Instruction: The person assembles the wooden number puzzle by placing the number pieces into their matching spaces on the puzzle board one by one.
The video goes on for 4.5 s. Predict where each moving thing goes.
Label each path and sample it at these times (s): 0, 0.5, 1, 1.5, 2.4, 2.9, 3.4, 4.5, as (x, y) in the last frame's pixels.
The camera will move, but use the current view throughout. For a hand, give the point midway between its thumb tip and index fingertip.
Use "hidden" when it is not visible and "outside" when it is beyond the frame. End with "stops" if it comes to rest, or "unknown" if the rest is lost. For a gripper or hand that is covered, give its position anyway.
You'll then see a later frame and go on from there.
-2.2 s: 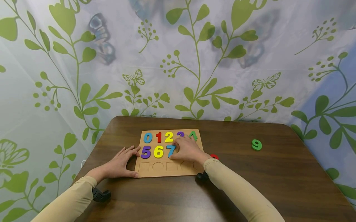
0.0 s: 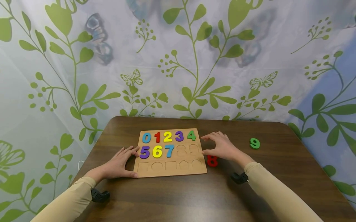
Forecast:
right hand: (205, 146) (210, 154) (214, 160) stops

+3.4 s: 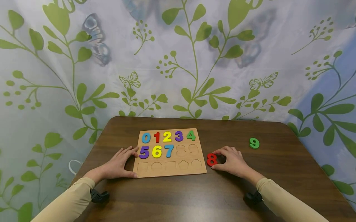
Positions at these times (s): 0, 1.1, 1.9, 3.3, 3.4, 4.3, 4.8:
red number 8 piece: (212, 159) (211, 160) (212, 155) (195, 148) (193, 148) (186, 150) (183, 151)
right hand: (215, 161) (214, 162) (216, 157) (197, 150) (196, 150) (188, 152) (185, 152)

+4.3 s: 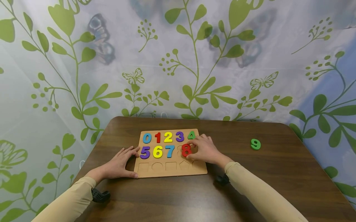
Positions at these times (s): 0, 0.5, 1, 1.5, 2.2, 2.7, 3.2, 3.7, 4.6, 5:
right hand: (189, 151) (186, 152) (185, 152) (184, 152) (184, 151) (186, 150) (200, 145) (225, 140) (257, 142) (261, 143)

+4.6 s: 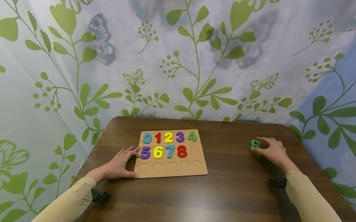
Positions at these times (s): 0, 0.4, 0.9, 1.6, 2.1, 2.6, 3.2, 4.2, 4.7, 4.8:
green number 9 piece: (255, 144) (255, 144) (255, 145) (255, 145) (256, 145) (254, 145) (240, 143) (211, 145) (202, 147) (201, 147)
right hand: (258, 143) (261, 145) (260, 145) (260, 145) (259, 145) (257, 145) (243, 143) (214, 147) (205, 150) (204, 150)

